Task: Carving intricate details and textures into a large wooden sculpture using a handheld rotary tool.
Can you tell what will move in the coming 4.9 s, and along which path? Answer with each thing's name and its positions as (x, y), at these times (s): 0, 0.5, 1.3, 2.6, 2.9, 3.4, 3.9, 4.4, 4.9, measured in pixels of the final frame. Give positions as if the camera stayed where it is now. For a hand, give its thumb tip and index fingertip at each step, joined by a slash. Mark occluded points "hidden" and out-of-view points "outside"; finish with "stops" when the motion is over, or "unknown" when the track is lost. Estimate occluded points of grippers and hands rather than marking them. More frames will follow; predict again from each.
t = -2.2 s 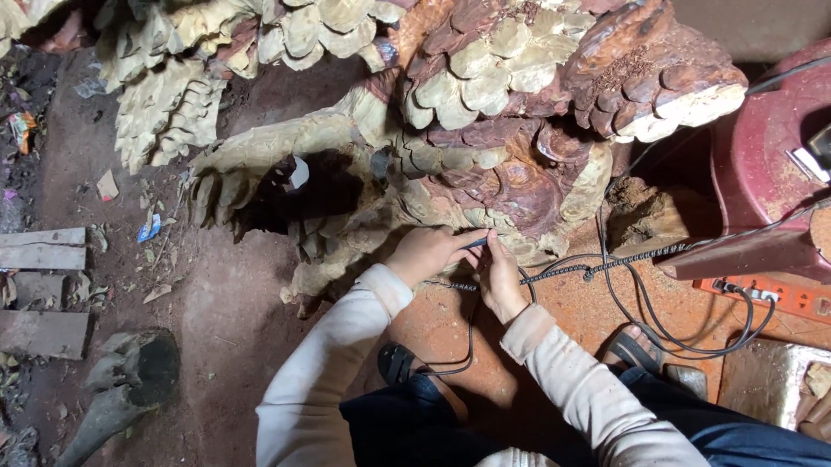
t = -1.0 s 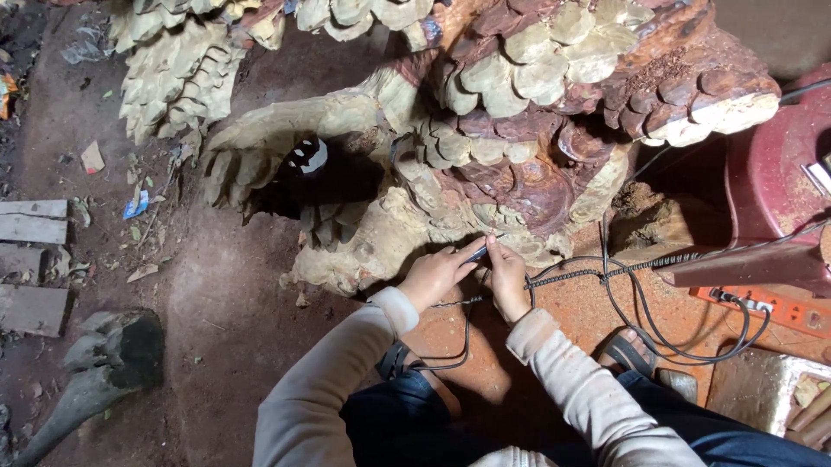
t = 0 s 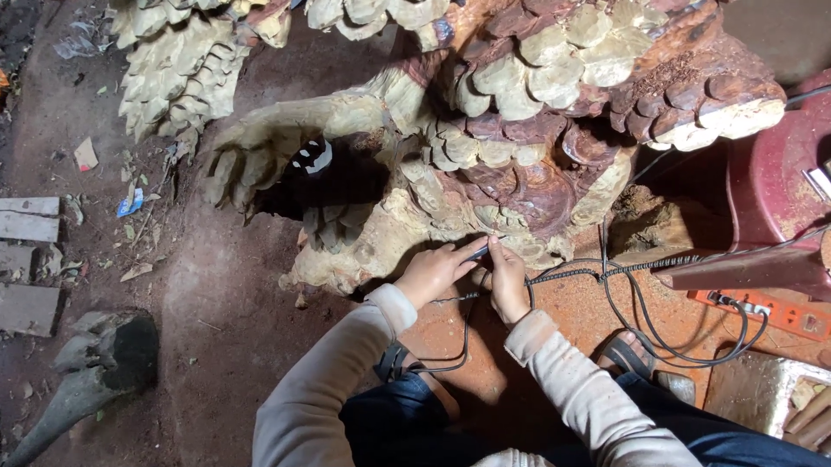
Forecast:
black handheld rotary tool: (475, 254) (470, 255) (493, 257) (490, 253) (493, 252) (489, 251) stops
left hand: (471, 265)/(485, 239) (468, 266)/(480, 239) (497, 266)/(511, 240) (491, 265)/(508, 239) (492, 261)/(512, 238) (487, 262)/(504, 239) (480, 264)/(497, 244) stops
right hand: (496, 240)/(482, 251) (493, 237)/(480, 250) (514, 240)/(497, 250) (511, 236)/(493, 243) (513, 236)/(497, 242) (510, 241)/(493, 245) (501, 243)/(485, 249) (502, 243)/(486, 248) (504, 240)/(489, 242)

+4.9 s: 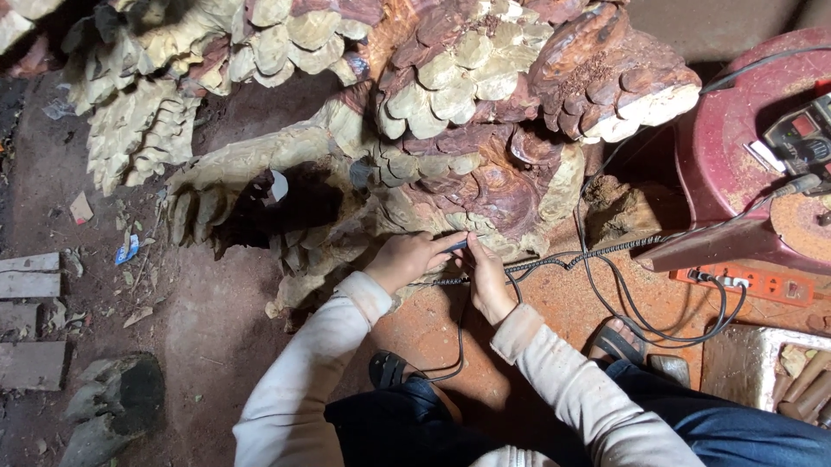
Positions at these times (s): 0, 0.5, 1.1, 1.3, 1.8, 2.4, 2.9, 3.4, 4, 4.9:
black handheld rotary tool: (453, 246) (457, 246) (456, 246) (458, 243) (484, 296) (545, 276) (546, 278) (550, 279) (584, 300) (592, 287)
pointed carving bit: hidden hidden hidden hidden (483, 247) hidden hidden hidden (561, 237) (605, 233)
left hand: (446, 256)/(465, 236) (449, 258)/(468, 233) (449, 257)/(467, 232) (451, 255)/(470, 230) (493, 293)/(476, 272) (547, 260)/(545, 249) (555, 258)/(555, 249) (557, 258)/(554, 249) (600, 289)/(596, 288) (617, 309)/(606, 300)
right hand: (471, 232)/(459, 236) (475, 231)/(463, 236) (473, 230)/(462, 236) (477, 229)/(466, 233) (482, 259)/(479, 266) (494, 261)/(510, 265) (487, 265)/(507, 268) (488, 266)/(509, 268) (568, 270)/(567, 267) (821, 135)/(824, 130)

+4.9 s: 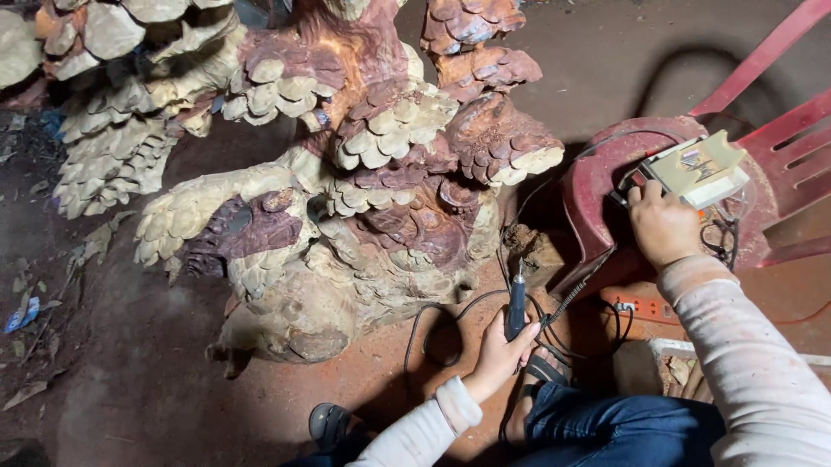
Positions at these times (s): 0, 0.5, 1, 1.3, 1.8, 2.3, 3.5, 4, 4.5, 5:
black handheld rotary tool: (515, 311) (513, 312) (512, 313) (511, 312) (517, 305) (553, 301) (561, 320) (524, 342) (534, 306) (532, 300)
pointed carving bit: (521, 267) (517, 270) (516, 269) (515, 267) (521, 260) (565, 258) (562, 254) (510, 293) (535, 252) (556, 238)
small cutting disc bit: hidden hidden hidden hidden hidden hidden (530, 301) (528, 283) (525, 263) (523, 242)
left hand: (535, 328)/(527, 322) (532, 327)/(525, 324) (531, 327)/(524, 324) (530, 327)/(523, 324) (538, 319)/(529, 315) (573, 319)/(563, 314) (572, 365)/(565, 367) (544, 400)/(517, 394) (557, 327)/(549, 337) (555, 328)/(545, 338)
right hand: (647, 196)/(648, 194) (629, 193)/(644, 192) (638, 202)/(635, 196) (636, 202)/(634, 195) (707, 225)/(705, 220) (696, 235)/(694, 233) (538, 325)/(556, 327) (504, 380)/(520, 372) (528, 275)/(507, 267) (580, 246)/(538, 257)

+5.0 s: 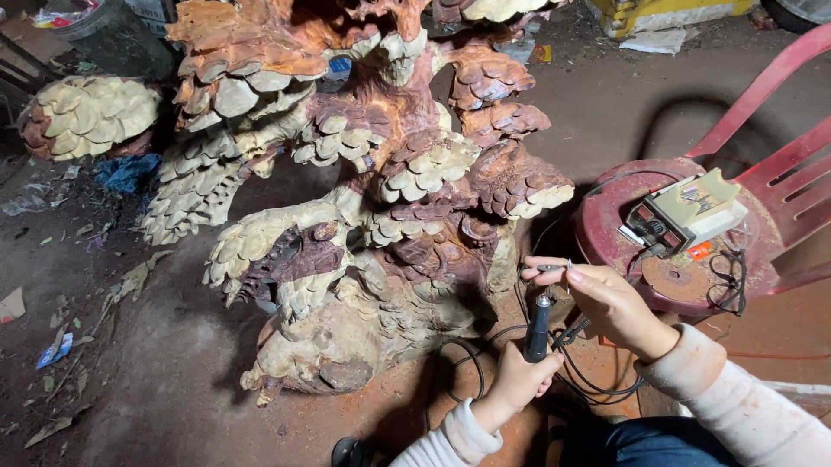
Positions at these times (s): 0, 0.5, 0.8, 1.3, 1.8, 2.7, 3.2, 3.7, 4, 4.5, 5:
black handheld rotary tool: (536, 331) (536, 333) (537, 332) (534, 331) (532, 331) (489, 314) (499, 321) (515, 324) (531, 335) (537, 335) (530, 326)
small cutting disc bit: (522, 271) (521, 274) (522, 274) (525, 273) (525, 272) (511, 303) (531, 292) (550, 280) (562, 273) (561, 277) (543, 282)
left hand: (559, 357)/(550, 367) (556, 359)/(546, 366) (556, 360)/(547, 367) (553, 357)/(544, 363) (543, 352)/(540, 358) (522, 324)/(521, 336) (526, 336)/(530, 342) (535, 344)/(542, 348) (548, 357)/(551, 361) (550, 358)/(552, 363) (546, 352)/(537, 362)
right hand: (571, 273)/(536, 284) (566, 281)/(532, 283) (566, 282)/(534, 284) (563, 292)/(536, 290) (554, 310)/(530, 293) (526, 330)/(504, 317) (550, 301)/(543, 295) (539, 299)/(535, 293) (567, 283)/(562, 270) (563, 288)/(561, 273) (537, 322)/(529, 279)

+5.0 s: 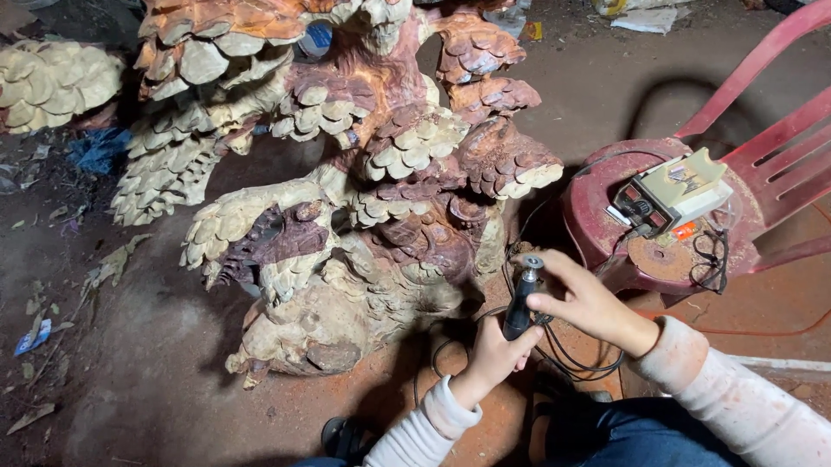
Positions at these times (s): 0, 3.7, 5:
right hand: (528, 303)/(519, 260) outside unknown

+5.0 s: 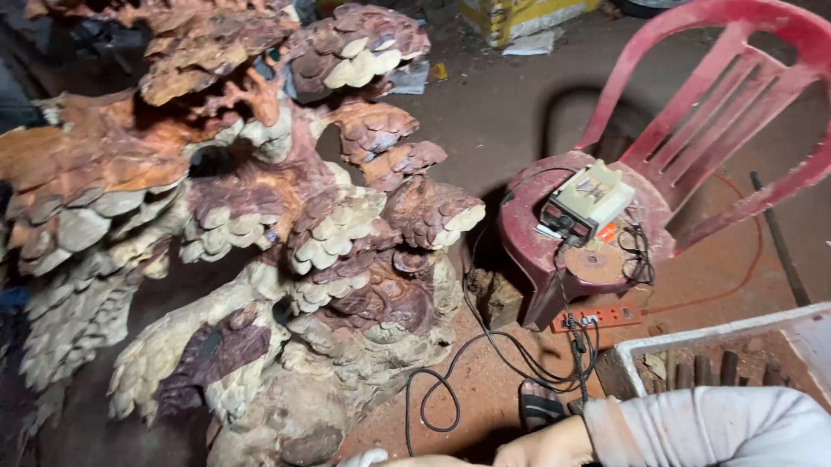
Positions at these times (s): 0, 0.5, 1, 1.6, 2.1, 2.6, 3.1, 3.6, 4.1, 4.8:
black handheld rotary tool: hidden hidden outside (508, 340) (499, 349) (490, 363) (481, 366) (470, 360) (469, 357) (457, 352)
small cutting disc bit: hidden hidden hidden (513, 286) (511, 299) (483, 311) (483, 325) (468, 316) (465, 312) (445, 304)

